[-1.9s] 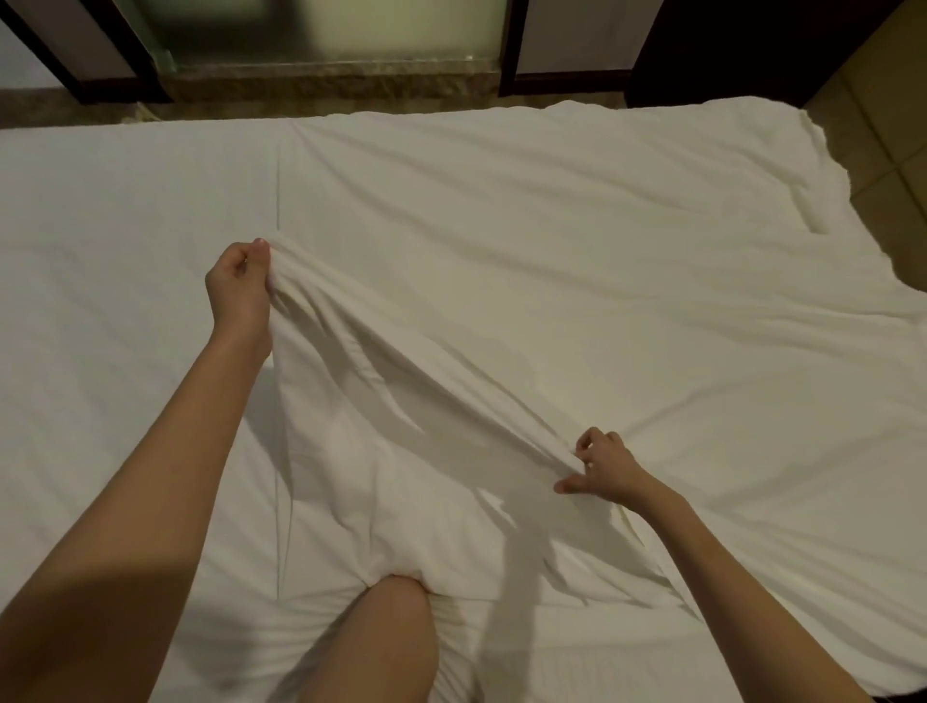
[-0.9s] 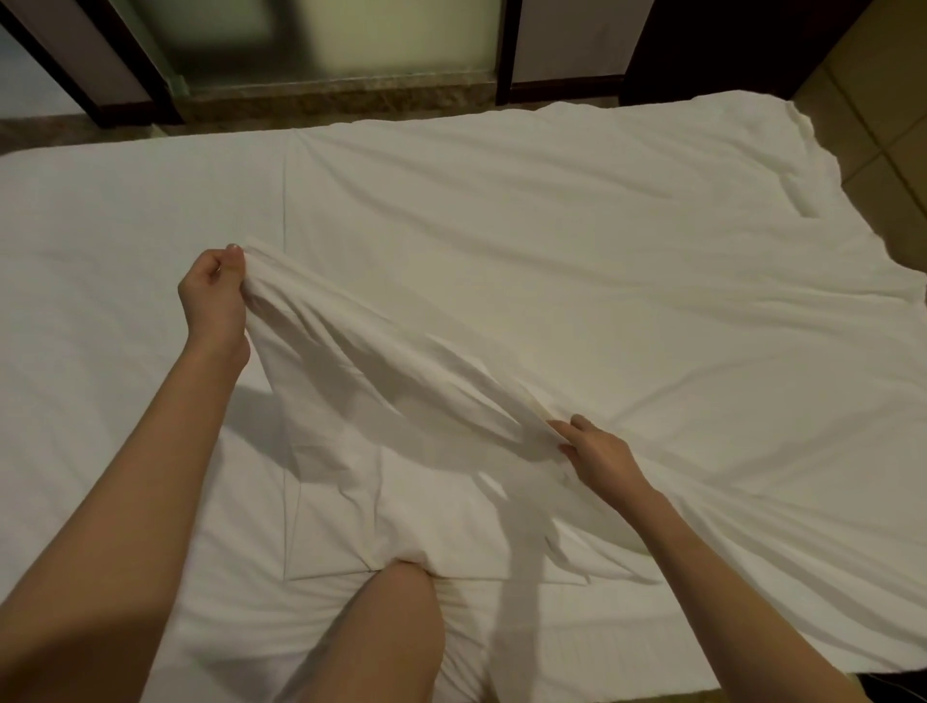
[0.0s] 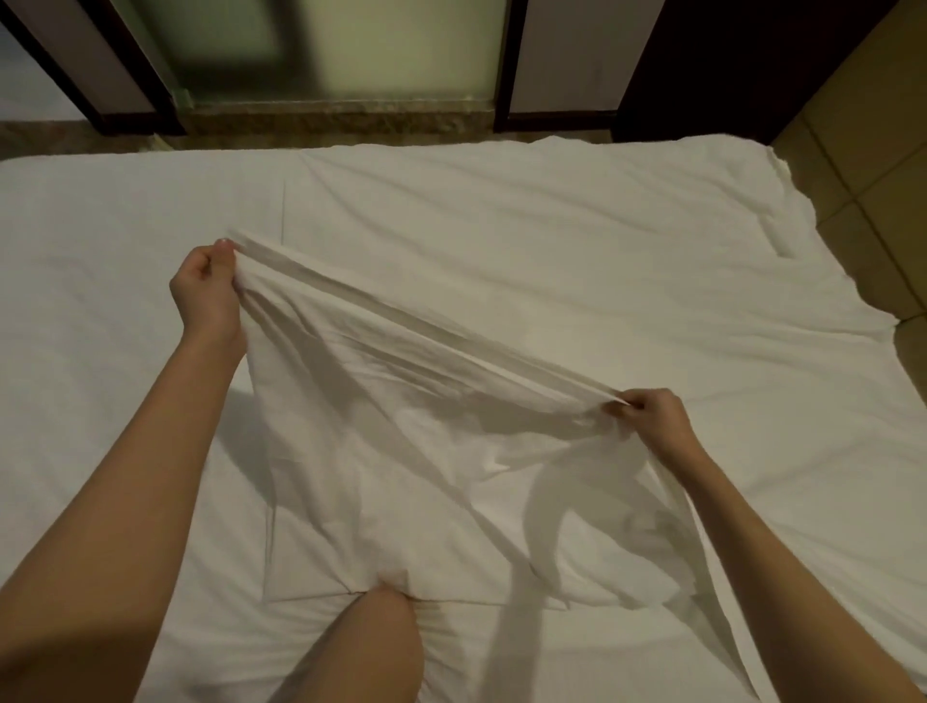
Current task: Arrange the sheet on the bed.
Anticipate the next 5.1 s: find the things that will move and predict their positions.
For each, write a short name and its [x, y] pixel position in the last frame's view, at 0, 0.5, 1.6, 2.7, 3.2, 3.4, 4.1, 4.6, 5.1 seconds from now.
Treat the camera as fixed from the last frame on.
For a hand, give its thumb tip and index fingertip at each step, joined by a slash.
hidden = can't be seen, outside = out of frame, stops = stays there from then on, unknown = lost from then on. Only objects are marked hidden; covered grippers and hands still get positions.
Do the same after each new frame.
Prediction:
white bed sheet: [536, 399] [533, 360] [539, 376] [512, 314] [496, 282] [500, 314] stops
left hand: [224, 241]/[235, 266] [75, 127]/[105, 152] [22, 95]/[59, 109] [213, 139]/[223, 151] [236, 82]/[243, 84] [288, 179]/[254, 155] [265, 284]/[253, 249] outside outside
right hand: [605, 405]/[611, 419] [615, 304]/[642, 325] [727, 268]/[756, 308] [616, 148]/[620, 153] [565, 84]/[568, 74] [515, 163]/[522, 128] [473, 263]/[491, 224] [244, 500]/[258, 435] outside

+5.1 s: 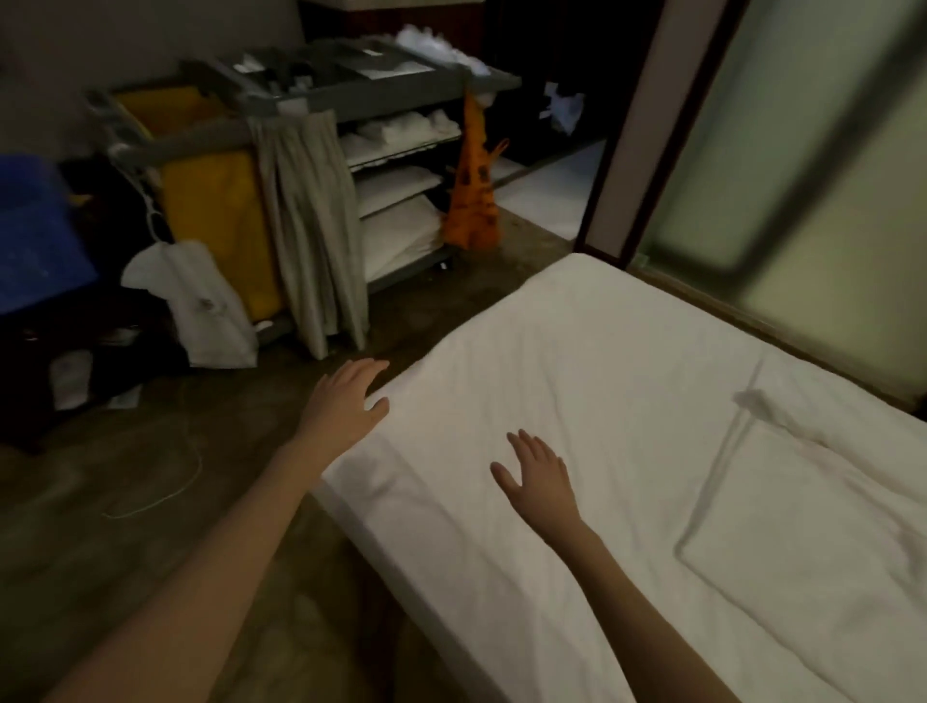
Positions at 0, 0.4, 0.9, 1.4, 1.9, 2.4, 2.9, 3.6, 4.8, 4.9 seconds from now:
left hand: [390, 393]/[386, 355] [198, 362]/[197, 329] [276, 202]/[279, 184] [322, 173]/[327, 161] [460, 143]/[469, 135] [555, 118]/[563, 111] [639, 114]/[650, 111] [792, 156]/[809, 157] outside outside
right hand: [495, 461]/[511, 431] [304, 292]/[327, 270] [312, 269]/[347, 271] [376, 195]/[399, 191] [473, 154]/[495, 166] [568, 130]/[585, 141] [644, 117]/[661, 132] [799, 165]/[822, 172] outside outside

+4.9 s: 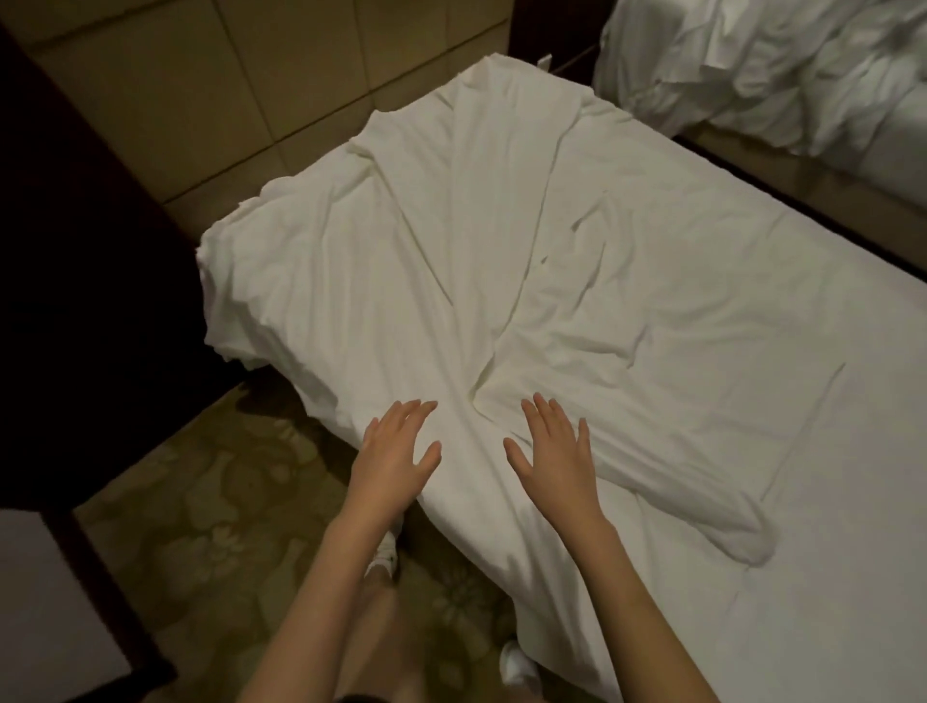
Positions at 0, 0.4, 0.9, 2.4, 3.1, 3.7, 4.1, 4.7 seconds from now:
white bed sheet: [492, 319] [492, 319] [492, 319] [528, 363] [534, 363] [531, 373] [524, 373] [535, 377]
left hand: [439, 435]/[434, 395] [389, 332]/[395, 302] [552, 395]/[566, 368] [660, 490]/[664, 490] [688, 486]/[699, 485] [680, 522]/[681, 523] [655, 555]/[648, 555] [598, 642]/[597, 632]
right hand: [508, 435]/[524, 396] [475, 328]/[501, 303] [600, 444]/[628, 427] [735, 550]/[730, 541] [787, 563]/[781, 549] [773, 617]/[759, 602] [739, 640]/[726, 624] outside

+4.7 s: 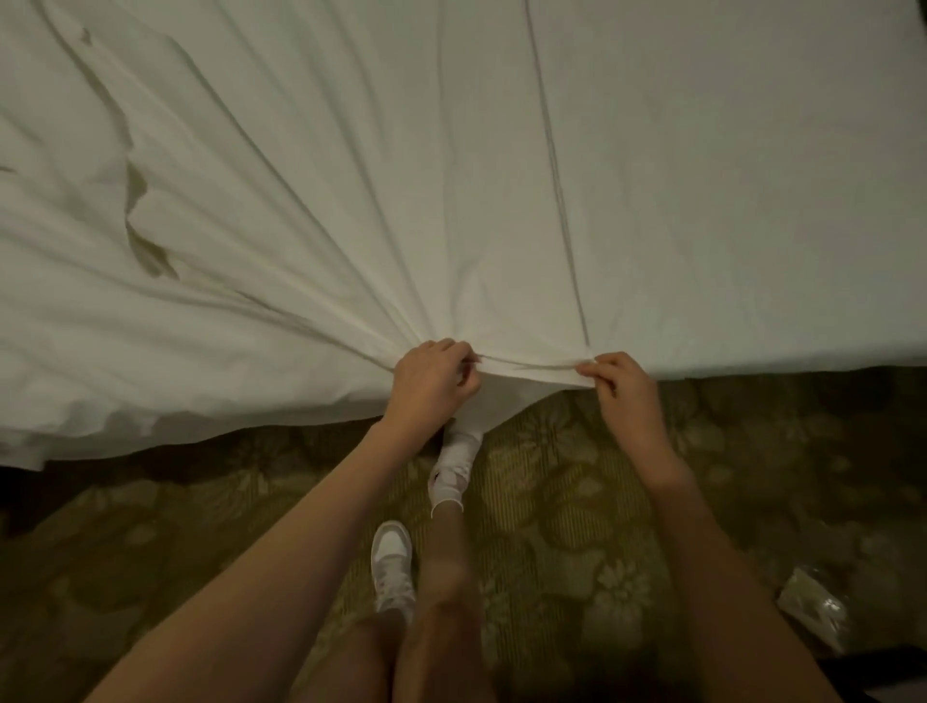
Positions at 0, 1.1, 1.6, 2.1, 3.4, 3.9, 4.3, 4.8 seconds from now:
white bed sheet: [275, 203] [352, 278] [352, 292] [325, 293] outside outside hidden hidden
left hand: [473, 359]/[470, 353] [566, 447]/[566, 435] [541, 426]/[536, 417] [522, 448]/[526, 436] [619, 485]/[601, 521] [714, 479]/[693, 617] [746, 634]/[724, 663] [750, 508]/[732, 595]
right hand: [601, 376]/[582, 368] [588, 433]/[590, 430] [574, 409]/[580, 385] [536, 430]/[541, 410] [651, 507]/[617, 465] [695, 527]/[710, 428] [776, 449]/[799, 412] [789, 554]/[759, 399]

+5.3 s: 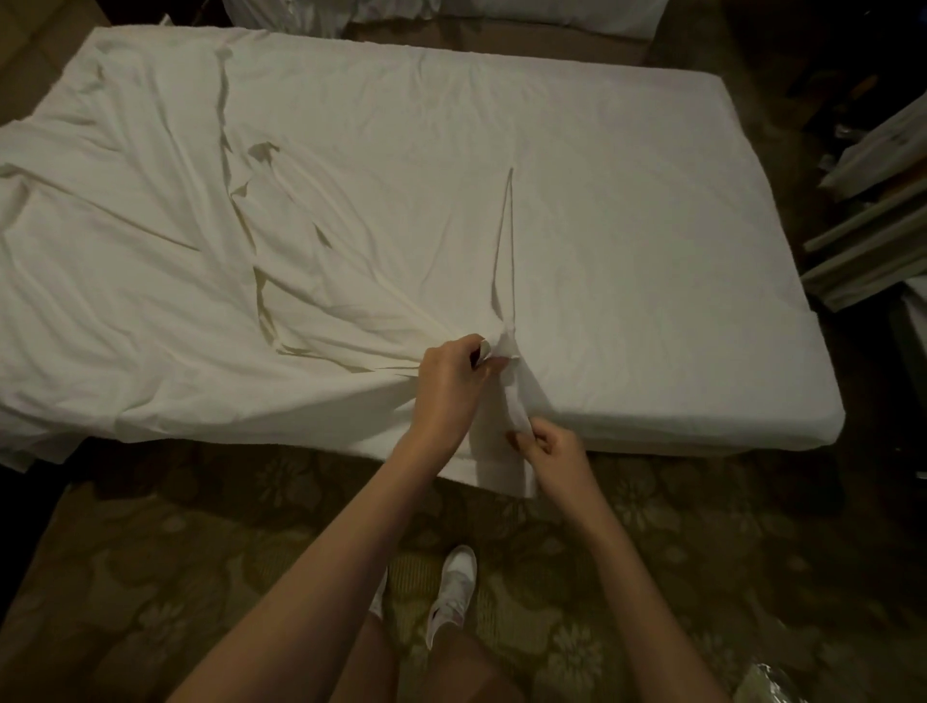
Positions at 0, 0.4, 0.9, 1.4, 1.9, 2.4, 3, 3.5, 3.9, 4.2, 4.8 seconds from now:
white bed sheet: [253, 268] [248, 292] [224, 286] [218, 273] [202, 217] [86, 109] [96, 56] [40, 48] [5, 82] [25, 104] [54, 75]
left hand: [500, 353]/[474, 376] [512, 411]/[491, 432] [452, 408]/[453, 395] [461, 389]/[461, 391] [398, 269]/[398, 280] [166, 71]/[177, 90] outside outside outside outside [178, 105]/[130, 63]
right hand: [510, 429]/[500, 423] [521, 414]/[507, 407] [480, 432]/[478, 430] [466, 378]/[461, 373] [419, 291]/[419, 288] [294, 187]/[287, 183] [191, 83]/[207, 92] [108, 156]/[100, 155] [49, 193]/[70, 203] [119, 213]/[129, 213] [187, 129]/[158, 148]

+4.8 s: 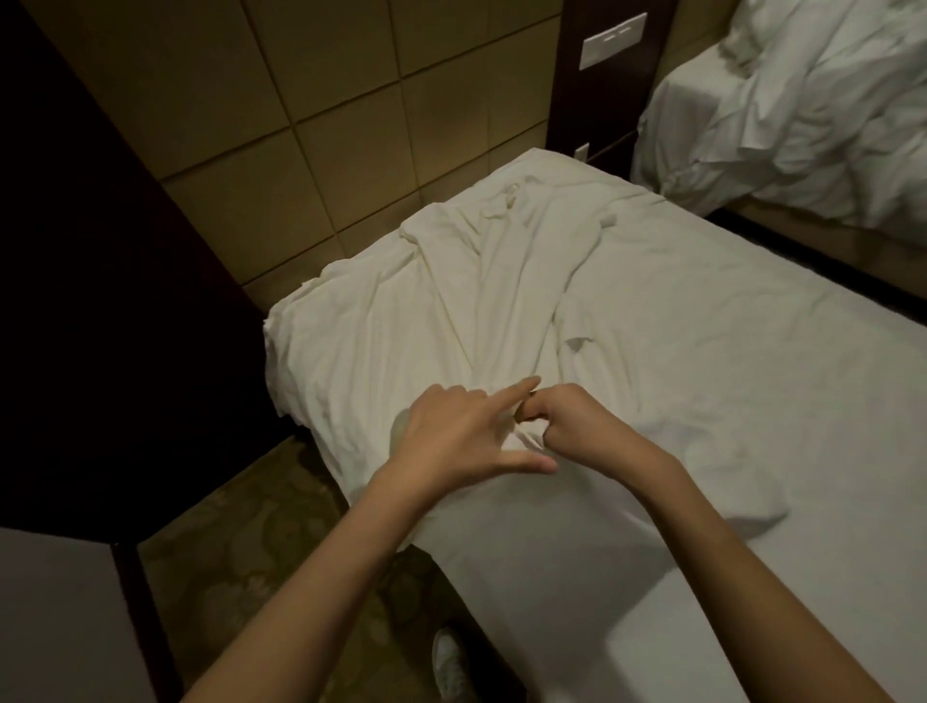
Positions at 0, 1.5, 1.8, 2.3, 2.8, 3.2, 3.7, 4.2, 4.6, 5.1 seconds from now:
white bed sheet: [478, 348] [580, 360] [574, 350] [577, 361] [601, 442] [737, 624] outside outside outside outside
left hand: [558, 454]/[544, 368] [507, 377]/[488, 385] [666, 433]/[636, 400] [667, 457]/[645, 467] [716, 610]/[735, 647] outside unknown
right hand: [548, 428]/[511, 424] [641, 419]/[687, 444] [626, 425]/[617, 436] [628, 474]/[631, 481] [737, 558]/[733, 559] outside outside outside outside outside

